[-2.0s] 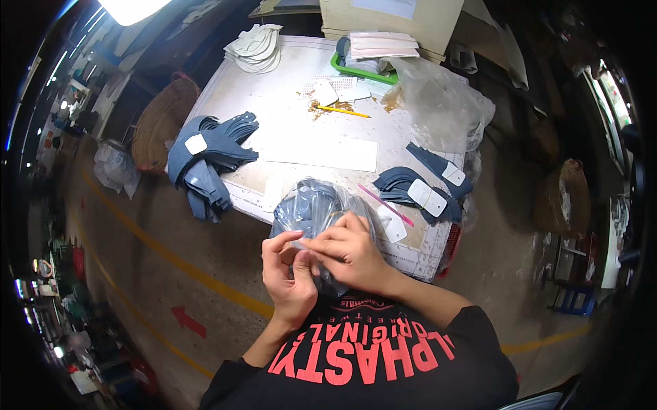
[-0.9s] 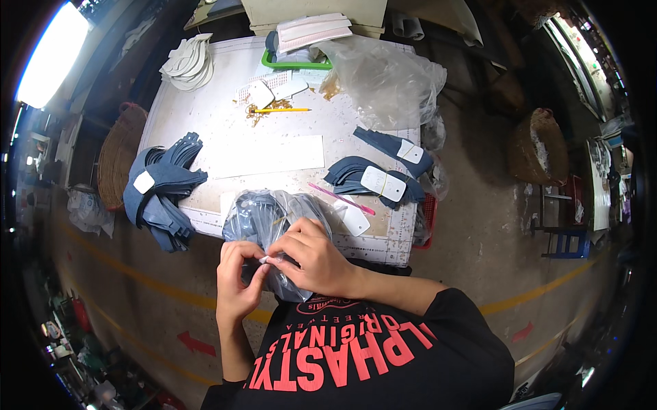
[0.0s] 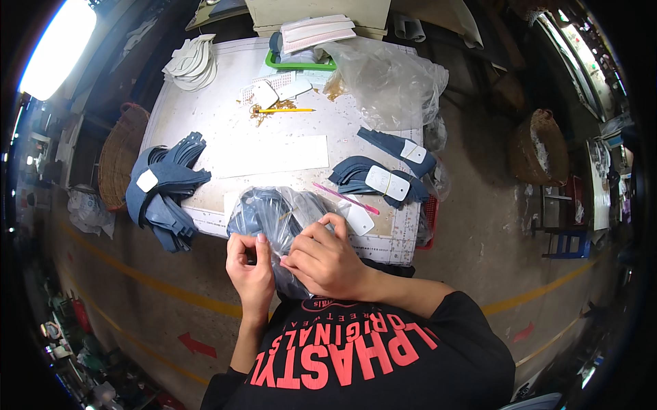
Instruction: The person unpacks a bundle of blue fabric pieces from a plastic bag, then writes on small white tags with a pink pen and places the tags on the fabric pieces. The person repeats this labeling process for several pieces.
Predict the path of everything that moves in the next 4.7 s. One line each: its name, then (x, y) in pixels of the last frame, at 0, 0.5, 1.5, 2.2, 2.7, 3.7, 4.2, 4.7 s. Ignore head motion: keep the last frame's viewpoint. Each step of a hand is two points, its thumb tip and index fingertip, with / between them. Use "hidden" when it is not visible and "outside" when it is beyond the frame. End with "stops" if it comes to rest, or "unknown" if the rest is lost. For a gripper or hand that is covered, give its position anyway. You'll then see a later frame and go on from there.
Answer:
clear plastic bag of blue fabric pieces: (277, 230) (280, 234) (282, 242) (123, 203) (117, 133) (126, 147) stops
blue fabric bundle with white tag: (159, 179) (159, 179) (159, 179) (159, 179) (159, 179) (136, 175) (120, 270) (149, 293)
stack of curved blue fabric pieces: (185, 151) (185, 151) (185, 151) (185, 151) (185, 151) (185, 151) (185, 151) (169, 181)
left hand: (262, 236)/(260, 251) (292, 256)/(277, 245) (252, 235)/(257, 244) (33, 190)/(39, 189) (71, 123)/(72, 124) (145, 184)/(121, 158) (95, 269)/(98, 246) (127, 279)/(134, 264)
right hand: (287, 264)/(294, 261) (330, 219)/(333, 214) (343, 211)/(344, 201) (359, 206)/(354, 202) (367, 205)/(363, 203) (312, 201)/(310, 198) (180, 205)/(191, 190) (171, 206)/(191, 204)

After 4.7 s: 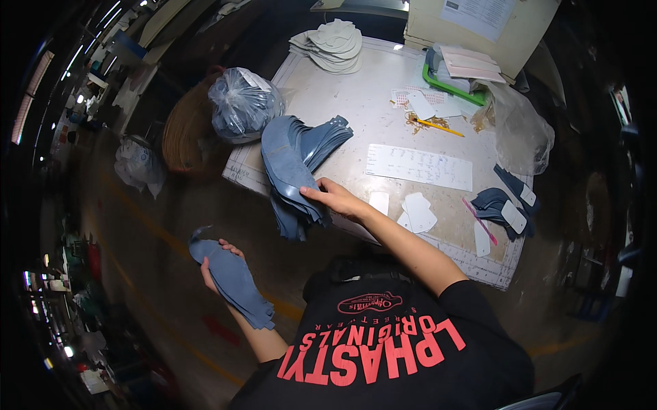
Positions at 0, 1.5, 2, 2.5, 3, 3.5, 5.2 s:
blue fabric bundle with white tag: (232, 279) (253, 226) (258, 219) (266, 212) (241, 206) (300, 155) (289, 154)
stack of curved blue fabric pieces: (296, 159) (291, 156) (290, 157) (295, 157) (295, 155) (329, 137) (329, 137)
pink pen: (479, 221) (479, 221) (479, 221) (479, 221) (479, 221) (479, 221) (502, 274)
left hand: (204, 257)/(219, 241) (238, 193)/(249, 188) (253, 183)/(259, 180) (272, 187)/(261, 174) (238, 179)/(230, 169) (303, 175)/(292, 120) (408, 233)/(402, 239)
right hand: (302, 188)/(310, 191) (280, 204)/(302, 182) (281, 205)/(302, 185) (297, 182)/(312, 175) (299, 192)/(310, 168) (305, 194)/(310, 184) (483, 254)/(474, 267)

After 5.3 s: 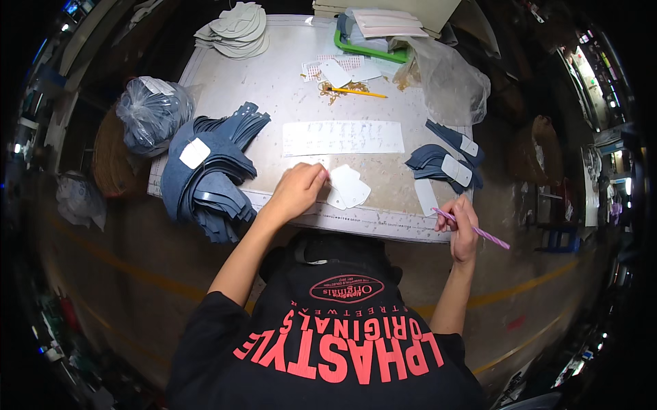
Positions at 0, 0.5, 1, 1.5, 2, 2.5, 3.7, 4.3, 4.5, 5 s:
pink pen: (471, 228) (383, 184) (371, 177) (367, 177) (368, 176) (368, 175) (368, 174) (369, 173) (368, 173) (444, 214)
left hand: (328, 177)/(326, 180) (339, 192)/(333, 190) (338, 192)/(333, 189) unknown
right hand: (454, 204)/(442, 212) (365, 155)/(362, 169) (354, 151)/(352, 161) (351, 151)/(351, 161) (353, 152)/(352, 161) (355, 149)/(354, 161) (358, 149)/(355, 161) (360, 149)/(357, 159) (360, 149)/(356, 158) (440, 183)/(422, 185)

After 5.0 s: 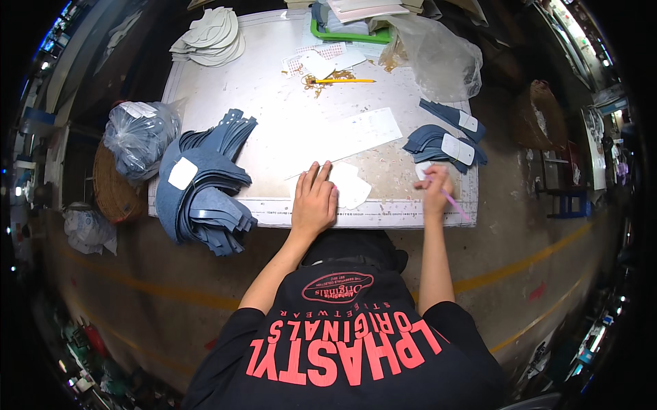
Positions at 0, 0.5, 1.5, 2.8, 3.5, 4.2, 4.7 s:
pink pen: (450, 199) (425, 216) (409, 195) (410, 192) stops
small white tag: (425, 172) (391, 192) (387, 187) stops
left hand: (334, 189)/(330, 188) (294, 172)/(307, 180) (374, 220)/(369, 213) (371, 216)/(368, 210) (370, 216)/(368, 210) (370, 214)/(369, 208) (370, 215)/(372, 203)
right hand: (443, 167)/(424, 171) (416, 185)/(401, 192) (392, 171)/(389, 182) (392, 170)/(389, 181) (395, 168)/(391, 178) stops

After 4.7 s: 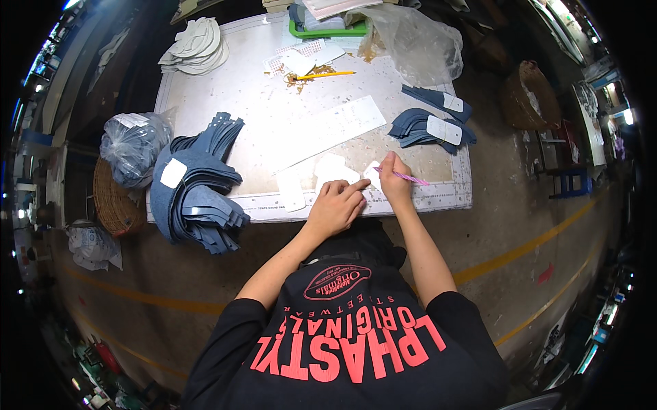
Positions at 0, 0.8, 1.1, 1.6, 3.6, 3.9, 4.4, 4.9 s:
right hand: (387, 153)/(382, 165) (388, 152)/(384, 164) (388, 162)/(383, 173) (385, 162)/(383, 173) (390, 158)/(387, 169) (391, 159)/(387, 170) (393, 157)/(388, 168) (392, 164)/(387, 179)

